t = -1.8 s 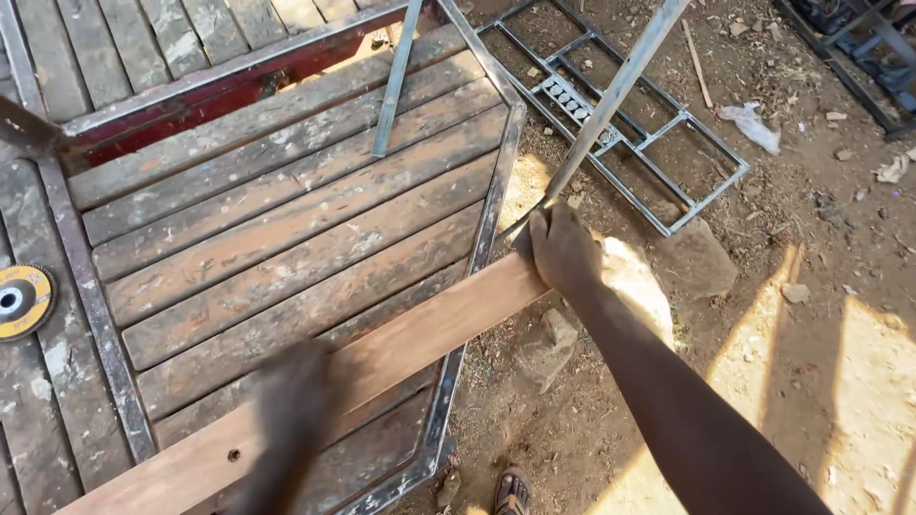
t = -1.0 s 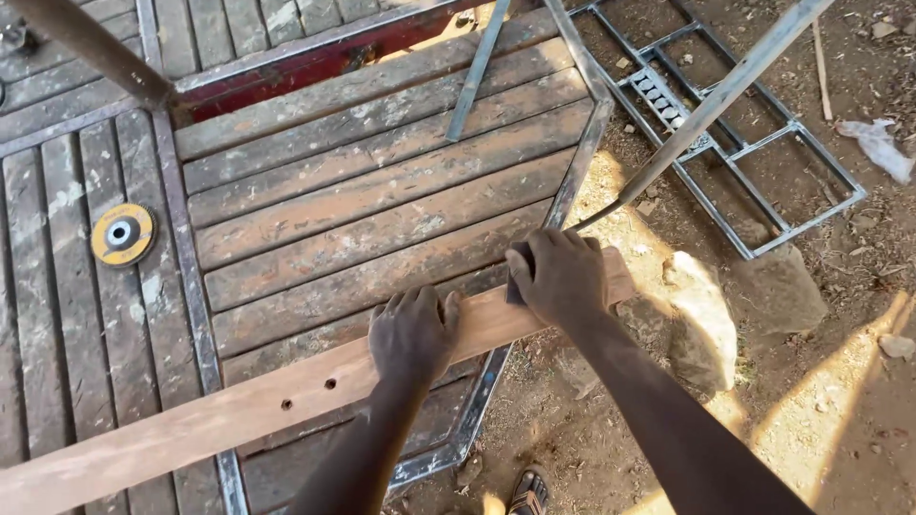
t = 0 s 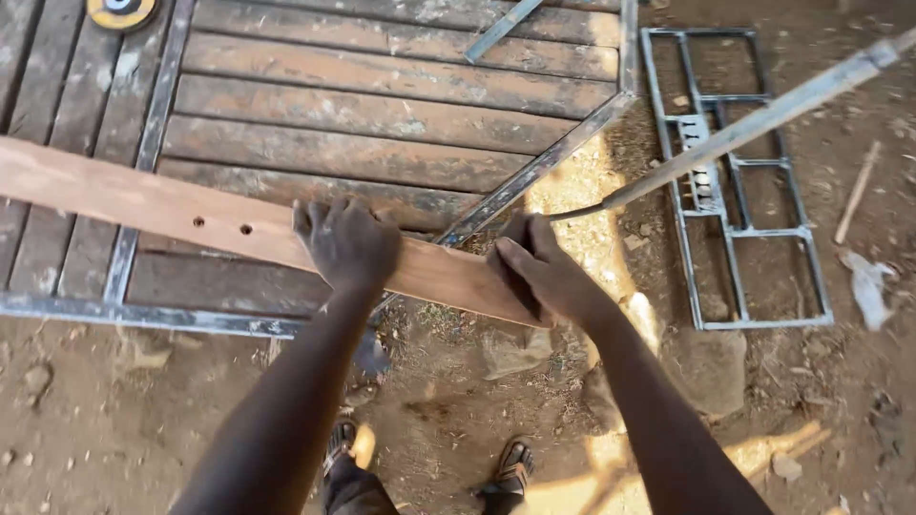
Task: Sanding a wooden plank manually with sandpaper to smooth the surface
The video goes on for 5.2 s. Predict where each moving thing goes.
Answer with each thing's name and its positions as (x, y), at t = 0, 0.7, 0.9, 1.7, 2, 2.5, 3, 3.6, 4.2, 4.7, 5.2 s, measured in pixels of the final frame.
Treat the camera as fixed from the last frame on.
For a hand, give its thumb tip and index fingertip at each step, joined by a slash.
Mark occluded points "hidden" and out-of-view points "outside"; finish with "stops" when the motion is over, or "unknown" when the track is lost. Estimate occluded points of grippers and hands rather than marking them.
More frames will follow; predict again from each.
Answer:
long wooden plank with drilled holes: (229, 222) (228, 222) (223, 226) (234, 227) (227, 229) (225, 224) (229, 214) (172, 203) (45, 184) (106, 195) (78, 184)
dark piece of sandpaper: (518, 269) (547, 279) (503, 255) (532, 274) (497, 263) (536, 300) (485, 278) (448, 252) (479, 265) (436, 269) (64, 187)
left hand: (377, 214)/(367, 220) (381, 219)/(370, 221) (382, 221)/(371, 221) (380, 221)/(371, 218) (379, 220)/(369, 220) (380, 220)/(371, 218) (385, 218)/(373, 219) (366, 217)/(368, 215) (362, 205)/(363, 213) (110, 147)/(55, 126) (45, 135)/(31, 135)
right hand: (493, 244)/(507, 239) (524, 284)/(545, 257) (483, 261)/(497, 223) (510, 278)/(530, 241) (474, 271)/(498, 226) (512, 314)/(530, 257) (467, 288)/(485, 236) (435, 260)/(455, 207) (476, 285)/(474, 265) (451, 313)/(421, 271) (70, 218)/(53, 194)

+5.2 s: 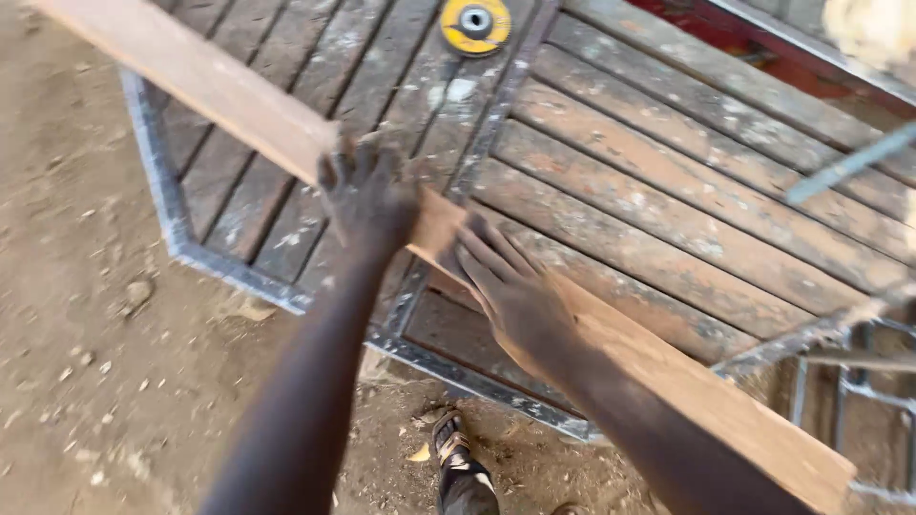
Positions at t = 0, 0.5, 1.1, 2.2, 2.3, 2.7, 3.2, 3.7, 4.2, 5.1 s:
long wooden plank with drilled holes: (422, 217) (439, 227) (477, 265) (240, 91) (260, 101) (283, 126) (291, 137) (276, 114) (240, 80) (202, 64)
dark piece of sandpaper: (469, 250) (550, 278) (670, 377) (369, 171) (371, 176) (338, 127) (338, 162) (384, 208) (211, 89) (167, 138)
left hand: (423, 168)/(398, 157) (420, 166)/(402, 160) (419, 169)/(393, 170) (285, 119)/(300, 116) (233, 77)/(233, 74) outside/(151, 11) outside/(166, 16) outside (168, 15)/(165, 5) (163, 114)/(147, 122)
right hand: (463, 281)/(457, 254) (521, 277)/(511, 278) (676, 383)/(672, 360) (351, 220)/(360, 171) (370, 211)/(364, 174) (341, 149)/(336, 120) (334, 168)/(327, 144) (353, 217)/(372, 198) (181, 121)/(187, 107) (175, 123)/(221, 122)

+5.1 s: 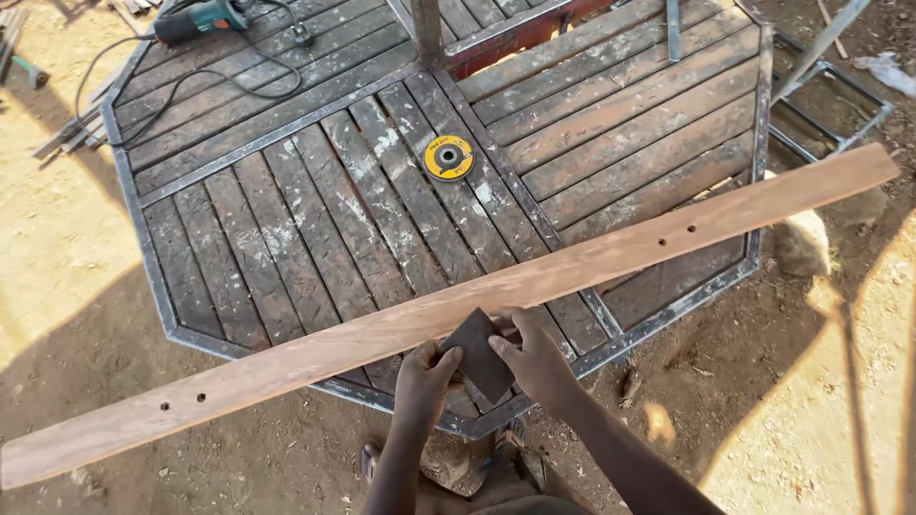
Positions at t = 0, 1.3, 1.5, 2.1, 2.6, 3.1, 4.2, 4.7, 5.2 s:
long wooden plank with drilled holes: (444, 310) (428, 316) (415, 321) (414, 317) (430, 311) (439, 309) (439, 314) stops
dark piece of sandpaper: (481, 355) (545, 287) (445, 314) (461, 291) (550, 264) (588, 255) (572, 278) (502, 301) (380, 344)
left hand: (458, 351)/(456, 363) (354, 363)/(352, 339) (362, 366)/(354, 339) (344, 365)/(331, 318) (345, 368)/(324, 317) (343, 364)/(327, 311) (342, 369)/(326, 316) stops
right hand: (490, 339)/(491, 320) (535, 285)/(544, 271) (416, 326)/(425, 297) (447, 316)/(446, 288) (520, 283)/(524, 259) (568, 274)/(567, 247) (563, 295)/(560, 278) (488, 332)/(483, 308) (396, 366)/(378, 341)

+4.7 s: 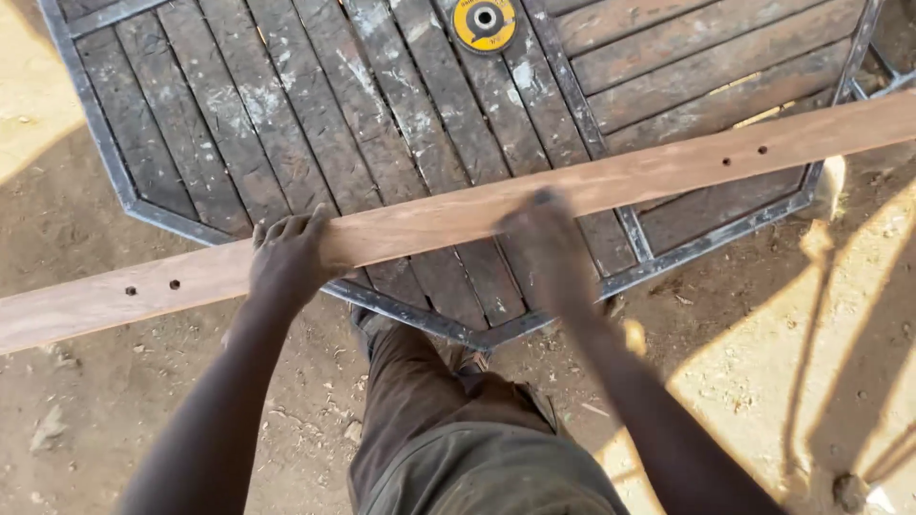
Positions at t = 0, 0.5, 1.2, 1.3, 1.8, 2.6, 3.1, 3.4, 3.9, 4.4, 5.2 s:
long wooden plank with drilled holes: (458, 217) (460, 224) (446, 222) (452, 220) (452, 219) (461, 216) (448, 215) (470, 227) (536, 204) stops
dark piece of sandpaper: (534, 215) (388, 250) (467, 226) (602, 189) (415, 253) (661, 176) (458, 210) (706, 180) (449, 229) (461, 252) (657, 171)
left hand: (343, 275)/(322, 211) (345, 275)/(322, 211) (341, 274)/(320, 212) (342, 272)/(321, 211) (340, 271)/(320, 209) (342, 270)/(325, 208) (320, 297)/(300, 215) (283, 300)/(258, 247) (372, 295)/(347, 249) stops
right hand: (513, 248)/(511, 220) (406, 276)/(386, 247) (467, 269)/(456, 247) (596, 197)/(580, 185) (422, 299)/(408, 262) (636, 190)/(630, 173) (471, 218)/(466, 193) (687, 198)/(692, 171) (453, 273)/(441, 247) (462, 289)/(453, 259) (642, 198)/(642, 172)

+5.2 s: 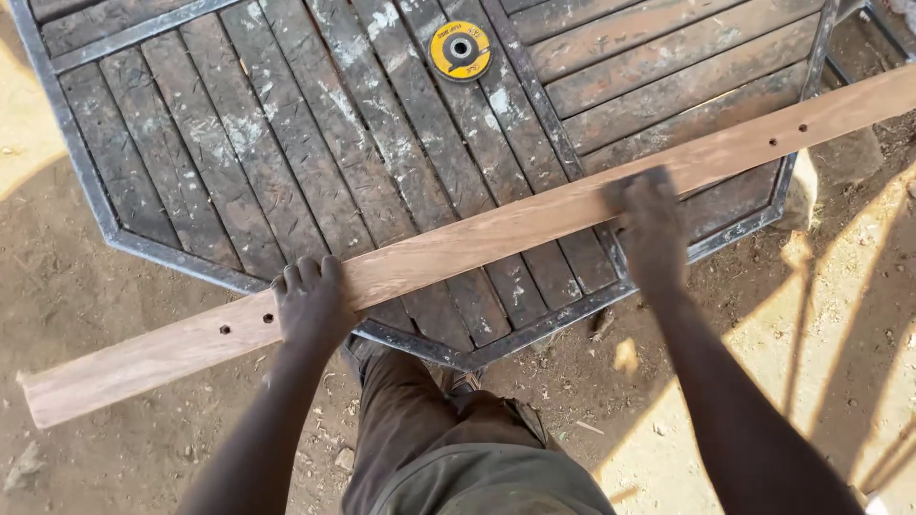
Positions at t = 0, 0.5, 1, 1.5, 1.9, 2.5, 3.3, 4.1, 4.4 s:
dark piece of sandpaper: (635, 192) (483, 242) (494, 248) (548, 231) (488, 241) (427, 241) (565, 206) (438, 273) (437, 274)
left hand: (362, 317)/(332, 275) (357, 312)/(332, 275) (357, 317)/(330, 276) (356, 314)/(330, 277) (357, 317)/(330, 277) (351, 309)/(329, 278) (277, 353)/(237, 302) (285, 352)/(241, 304) (291, 355)/(240, 314)
right hand: (622, 218)/(621, 192) (475, 283)/(464, 256) (503, 306)/(481, 265) (537, 266)/(527, 239) (481, 276)/(475, 252) (428, 270)/(410, 246) (555, 234)/(555, 208) (454, 306)/(421, 269) (449, 313)/(417, 263)

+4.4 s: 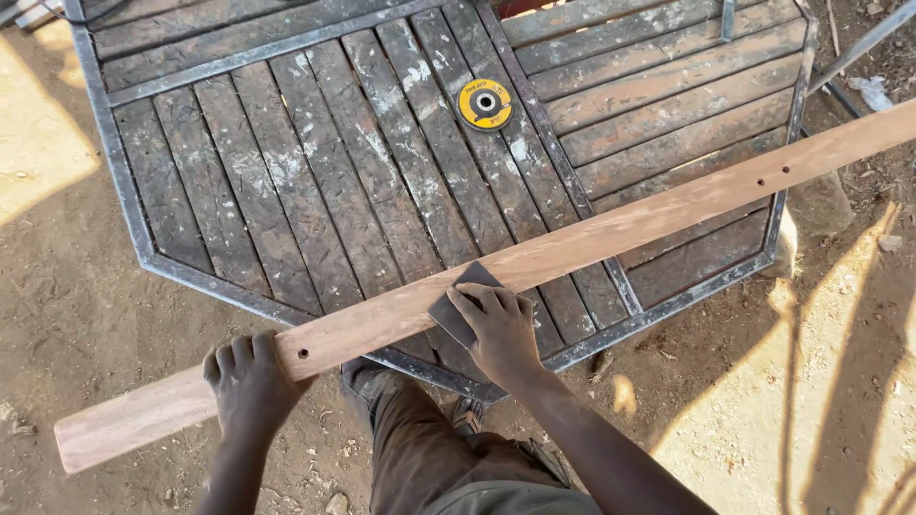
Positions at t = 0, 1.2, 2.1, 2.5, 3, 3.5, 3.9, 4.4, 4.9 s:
long wooden plank with drilled holes: (544, 257) (552, 177) (549, 183) (546, 187) (549, 183) (546, 180) stops
dark piece of sandpaper: (467, 300) (550, 197) (474, 259) (543, 217) (543, 222) (544, 212) (552, 207) (562, 187) (526, 205)
left hand: (317, 379)/(271, 337) (388, 325)/(347, 288) (395, 320)/(351, 281) stops
right hand: (476, 339)/(450, 289) (542, 223)/(536, 199) (473, 280)/(457, 256) (528, 246)/(518, 220) (535, 252)/(531, 220) (551, 241)/(539, 215) (552, 241)/(534, 215) (546, 213)/(545, 194) (514, 230)/(508, 210)

